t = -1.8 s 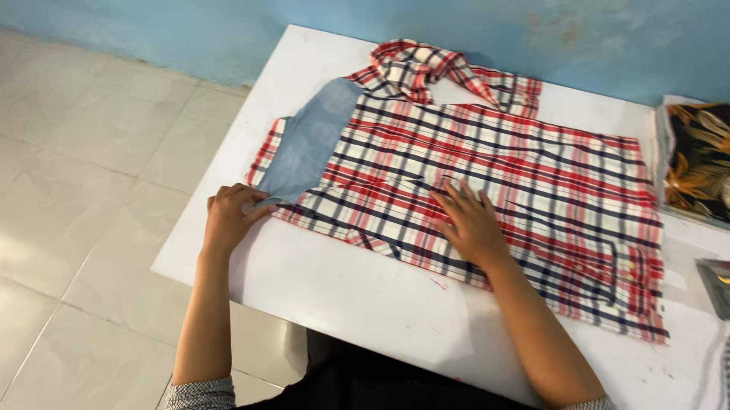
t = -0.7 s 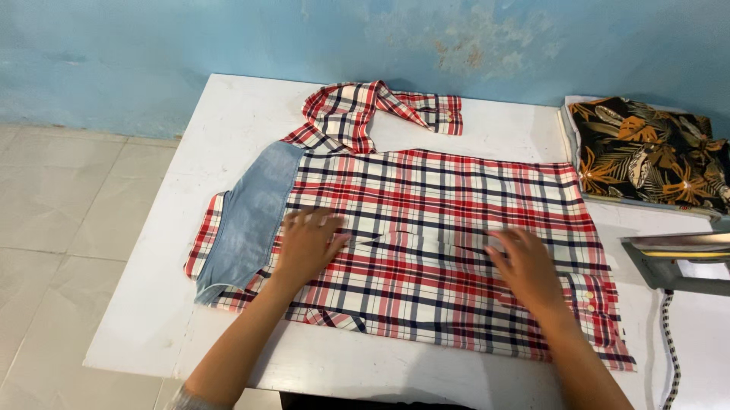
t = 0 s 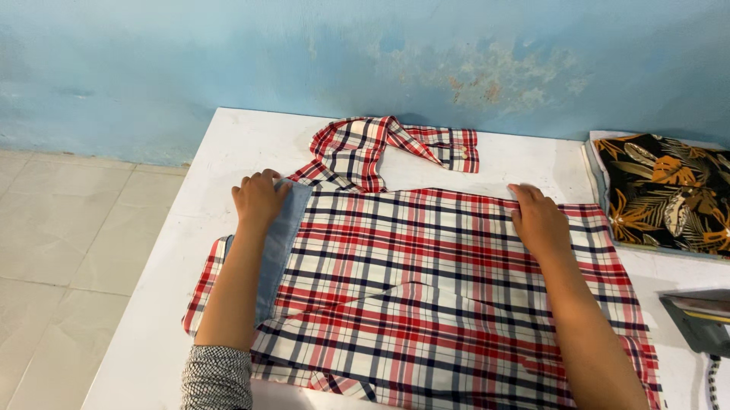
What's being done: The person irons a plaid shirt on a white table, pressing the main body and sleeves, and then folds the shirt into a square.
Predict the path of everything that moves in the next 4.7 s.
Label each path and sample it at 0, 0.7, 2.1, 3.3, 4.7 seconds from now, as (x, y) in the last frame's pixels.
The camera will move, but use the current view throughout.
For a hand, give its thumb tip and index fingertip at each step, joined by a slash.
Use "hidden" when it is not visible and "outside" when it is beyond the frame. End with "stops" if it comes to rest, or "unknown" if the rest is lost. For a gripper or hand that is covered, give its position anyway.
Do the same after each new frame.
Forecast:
red plaid shirt: (416, 273) (423, 310) (423, 308) (417, 298) (398, 297)
left hand: (287, 186)/(274, 180) (268, 254)/(265, 247) (411, 307)/(413, 300) (453, 275)/(462, 252) (452, 274)/(457, 248)
right hand: (514, 207)/(513, 189) (541, 325)/(552, 319) (655, 355)/(653, 341) (595, 280)/(588, 258) (556, 302)/(599, 281)

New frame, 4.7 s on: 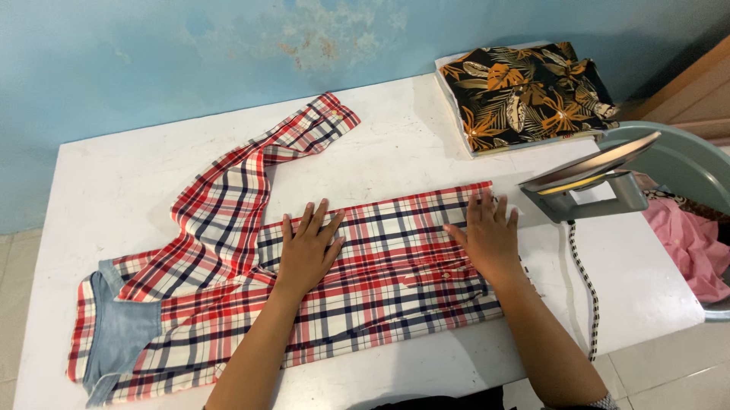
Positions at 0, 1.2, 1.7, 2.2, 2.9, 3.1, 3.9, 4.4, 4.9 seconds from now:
red plaid shirt: (302, 279) (291, 289) (281, 287) (283, 283) (301, 295) (304, 293) (304, 296) (305, 284) (307, 270)
left hand: (342, 239)/(341, 213) (160, 288)/(151, 285) (146, 293)/(146, 289) (160, 290)/(159, 302) (162, 297)/(164, 291) (171, 288)/(166, 287) (182, 274)/(183, 269) (123, 264)/(118, 246) (101, 248)/(99, 252)
right hand: (448, 229)/(477, 197) (280, 201)/(259, 175) (248, 226)/(240, 225) (300, 192)/(286, 185) (376, 213)/(388, 211) (370, 194)/(391, 180) (432, 223)/(441, 204) (387, 217)/(391, 188) (330, 222)/(330, 198)

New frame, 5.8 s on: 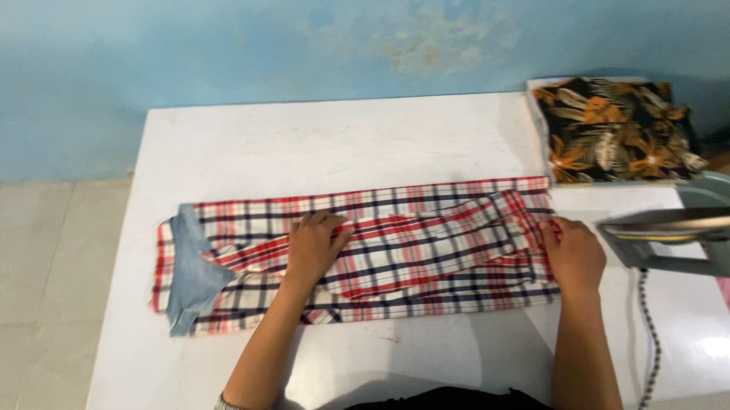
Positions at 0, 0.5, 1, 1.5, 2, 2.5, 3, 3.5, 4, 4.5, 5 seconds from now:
left hand: (351, 231)/(342, 221) (348, 223)/(342, 223) (350, 221)/(344, 221) (350, 221)/(344, 221) (351, 221)/(345, 222) (355, 232)/(350, 205) (347, 223)/(342, 219) (376, 241)/(364, 208) (383, 256)/(365, 209) (322, 291)/(297, 229) (240, 253)/(230, 228)
right hand: (542, 223)/(550, 221) (552, 228)/(560, 228) (541, 228)/(552, 227) (542, 231)/(549, 223) (553, 237)/(560, 218) (511, 214)/(525, 194) (527, 211)/(533, 204) (446, 222)/(456, 197) (451, 224)/(466, 193) (330, 285)/(325, 238) (248, 289)/(243, 251)

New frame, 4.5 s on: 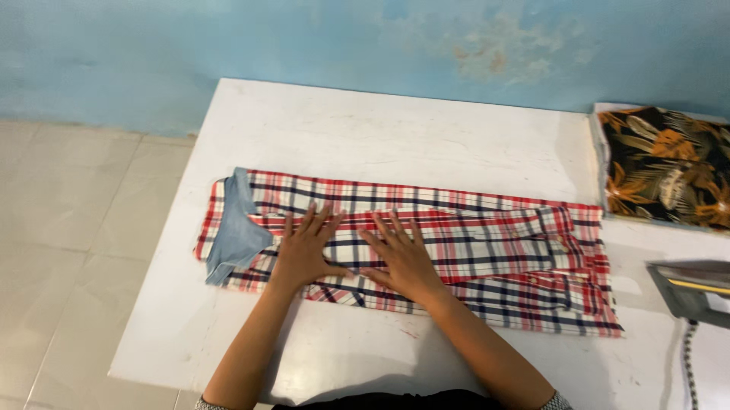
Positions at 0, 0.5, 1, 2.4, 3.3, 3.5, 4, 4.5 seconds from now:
red plaid shirt: (411, 248) (397, 253) (398, 249) (395, 243) (408, 248) (444, 252) (478, 251) (510, 254)
left hand: (354, 275)/(340, 211) (283, 225)/(277, 199) (283, 225)/(277, 200) (222, 284)/(203, 280) (239, 265)/(236, 245) (329, 284)/(326, 258) (500, 326)/(514, 299) (581, 348)/(603, 311)
right hand: (363, 270)/(366, 224) (286, 259)/(287, 222) (364, 291)/(365, 250) (253, 182)/(253, 165) (342, 178)/(331, 174) (398, 171)/(387, 178) (520, 198)/(519, 173) (594, 205)/(586, 186)

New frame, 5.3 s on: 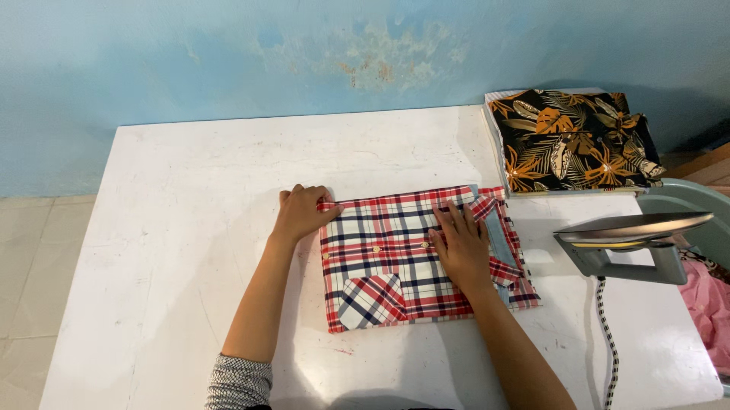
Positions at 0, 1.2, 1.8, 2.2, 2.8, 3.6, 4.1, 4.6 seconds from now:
red plaid shirt: (422, 256) (389, 253) (396, 255) (398, 253) (396, 247) (398, 236) (394, 230) (401, 235)
left hand: (341, 210)/(328, 209) (304, 199)/(301, 203) (311, 201)/(305, 201) (310, 202)/(309, 192) (343, 214)/(332, 190) (338, 303)/(338, 286) (329, 300)/(330, 288) (316, 300)/(315, 301)
right hand: (431, 232)/(437, 210) (454, 189)/(460, 184) (459, 189)/(474, 183) (460, 192)/(475, 170) (453, 220)/(464, 192) (489, 263)/(503, 283) (475, 266)/(487, 273) (480, 281)/(496, 281)

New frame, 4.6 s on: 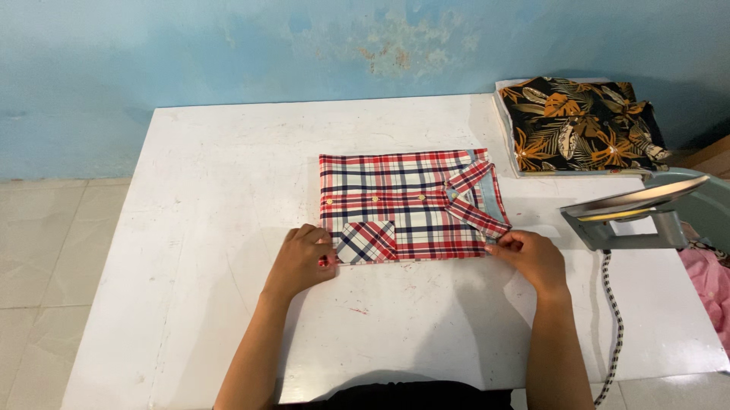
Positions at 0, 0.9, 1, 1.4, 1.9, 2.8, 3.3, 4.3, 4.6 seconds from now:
grey clothes iron: (632, 214) (590, 212) (556, 210) (466, 221) (472, 222) (465, 226) (462, 231) (397, 236) (386, 239)
left hand: (330, 262)/(328, 263) (390, 250)/(381, 206) (376, 225)/(369, 194) (352, 213)/(347, 188) unknown
right hand: (486, 251)/(501, 252) (623, 221)/(621, 226) (562, 208)/(579, 215) (431, 210)/(456, 206) (440, 206)/(465, 209) (433, 212)/(458, 214) (430, 223)/(452, 211) (365, 223)/(394, 220) (348, 236)/(376, 230)

